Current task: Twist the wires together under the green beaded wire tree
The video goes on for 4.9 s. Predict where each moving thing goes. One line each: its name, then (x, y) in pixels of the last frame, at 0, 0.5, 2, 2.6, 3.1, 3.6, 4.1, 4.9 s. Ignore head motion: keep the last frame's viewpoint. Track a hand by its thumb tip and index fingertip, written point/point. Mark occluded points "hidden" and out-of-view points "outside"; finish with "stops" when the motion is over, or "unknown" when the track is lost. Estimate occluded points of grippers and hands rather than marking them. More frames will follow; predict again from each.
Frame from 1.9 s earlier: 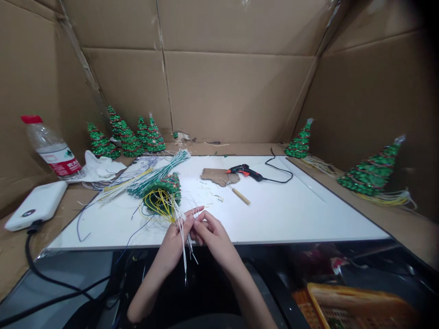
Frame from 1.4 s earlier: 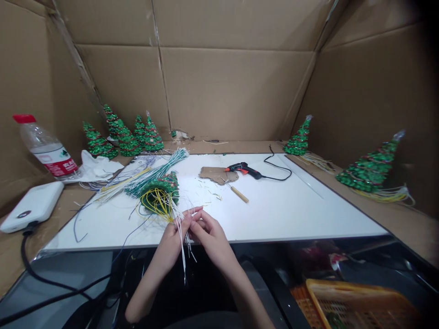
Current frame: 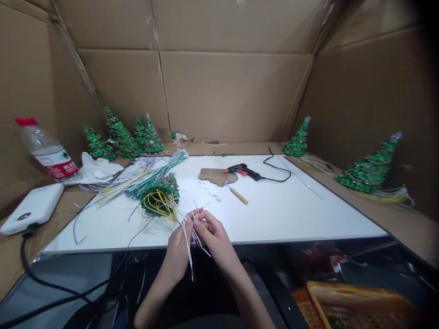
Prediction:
left hand: (194, 218)/(203, 210) (194, 214)/(204, 207) (194, 218)/(203, 211) (194, 222)/(207, 221) (193, 225)/(205, 227) (194, 226)/(206, 225) (194, 231)/(206, 230) (196, 231)/(208, 233)
right hand: (194, 221)/(196, 226) (194, 222)/(196, 228) (192, 223)/(196, 231) (192, 225)/(195, 231) (192, 225)/(192, 233) (193, 227)/(191, 233) (194, 232)/(190, 235) (195, 232)/(188, 235)

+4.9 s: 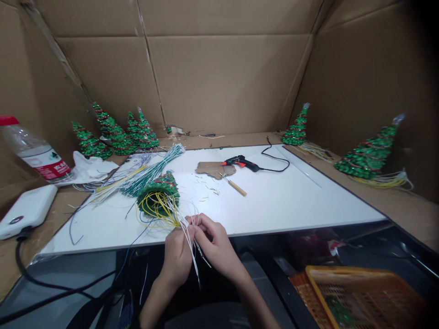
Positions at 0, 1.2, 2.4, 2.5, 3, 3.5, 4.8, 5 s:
left hand: (194, 226)/(207, 227) (192, 219)/(198, 203) (192, 220)/(201, 207) (192, 219)/(201, 207) (191, 219)/(202, 208) (193, 220)/(202, 207) (192, 220)/(205, 214) (192, 220)/(203, 212)
right hand: (193, 227)/(186, 230) (191, 224)/(192, 236) (192, 227)/(195, 236) (192, 227)/(193, 234) (192, 228)/(190, 235) (192, 228)/(189, 234) (191, 229)/(196, 241) (190, 229)/(194, 238)

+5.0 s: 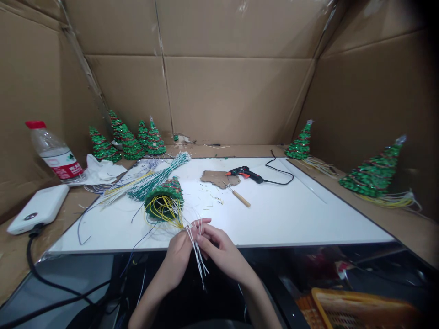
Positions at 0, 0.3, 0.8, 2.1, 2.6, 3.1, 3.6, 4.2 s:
left hand: (197, 227)/(208, 220) (197, 227)/(209, 221) (196, 228)/(208, 222) (194, 231)/(208, 225) (198, 235)/(212, 234) (200, 235)/(212, 235) (199, 235)/(211, 234) (199, 232)/(210, 225)
right hand: (195, 236)/(199, 246) (196, 236)/(200, 247) (196, 236)/(200, 247) (195, 238)/(192, 250) (197, 237)/(190, 243) (197, 237)/(189, 243) (197, 237)/(189, 243) (199, 236)/(194, 247)

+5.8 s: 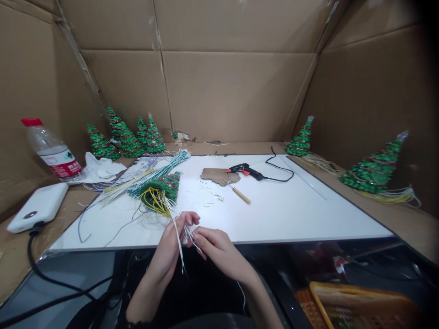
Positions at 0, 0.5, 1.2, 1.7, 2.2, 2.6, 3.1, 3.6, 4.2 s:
left hand: (187, 213)/(191, 226) (186, 212)/(190, 225) (187, 213)/(189, 228) (187, 213)/(190, 227) (186, 212)/(188, 229) (188, 214)/(191, 231) (185, 211)/(187, 228) (188, 211)/(190, 229) (183, 212)/(182, 226)
right hand: (194, 233)/(197, 253) (191, 236)/(191, 252) (189, 244)/(190, 253) (190, 250)/(198, 257) (195, 248)/(205, 256) (196, 254)/(211, 259) (221, 207)/(219, 216) (197, 242)/(203, 256) (200, 257)/(217, 274)

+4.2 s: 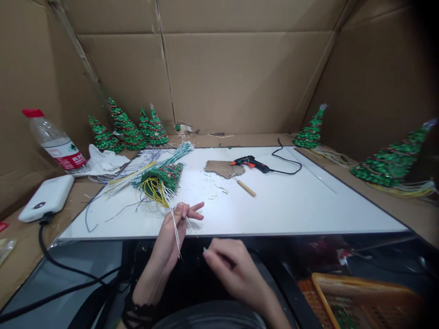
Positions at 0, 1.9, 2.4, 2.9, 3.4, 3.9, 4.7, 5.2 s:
green beaded tree with yellow and white wires: (162, 183) (163, 183) (159, 185) (154, 186) stops
left hand: (187, 205)/(186, 219) (186, 205)/(192, 200) (177, 206)/(190, 201) (176, 208)/(193, 206) (174, 208)/(194, 202) (177, 211)/(195, 206) (172, 207)/(188, 197) (174, 208)/(189, 199)

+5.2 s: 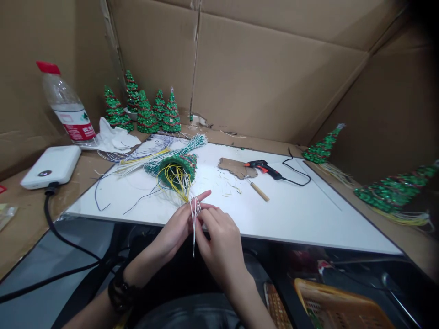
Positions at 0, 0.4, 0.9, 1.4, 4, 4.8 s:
left hand: (199, 199)/(211, 192) (197, 199)/(215, 201) (199, 200)/(215, 198) (199, 202)/(214, 199) (170, 191)/(167, 215) (171, 200)/(165, 211)
right hand: (199, 219)/(195, 226) (201, 226)/(198, 239) (197, 223)/(195, 231) (206, 223)/(202, 229) unknown

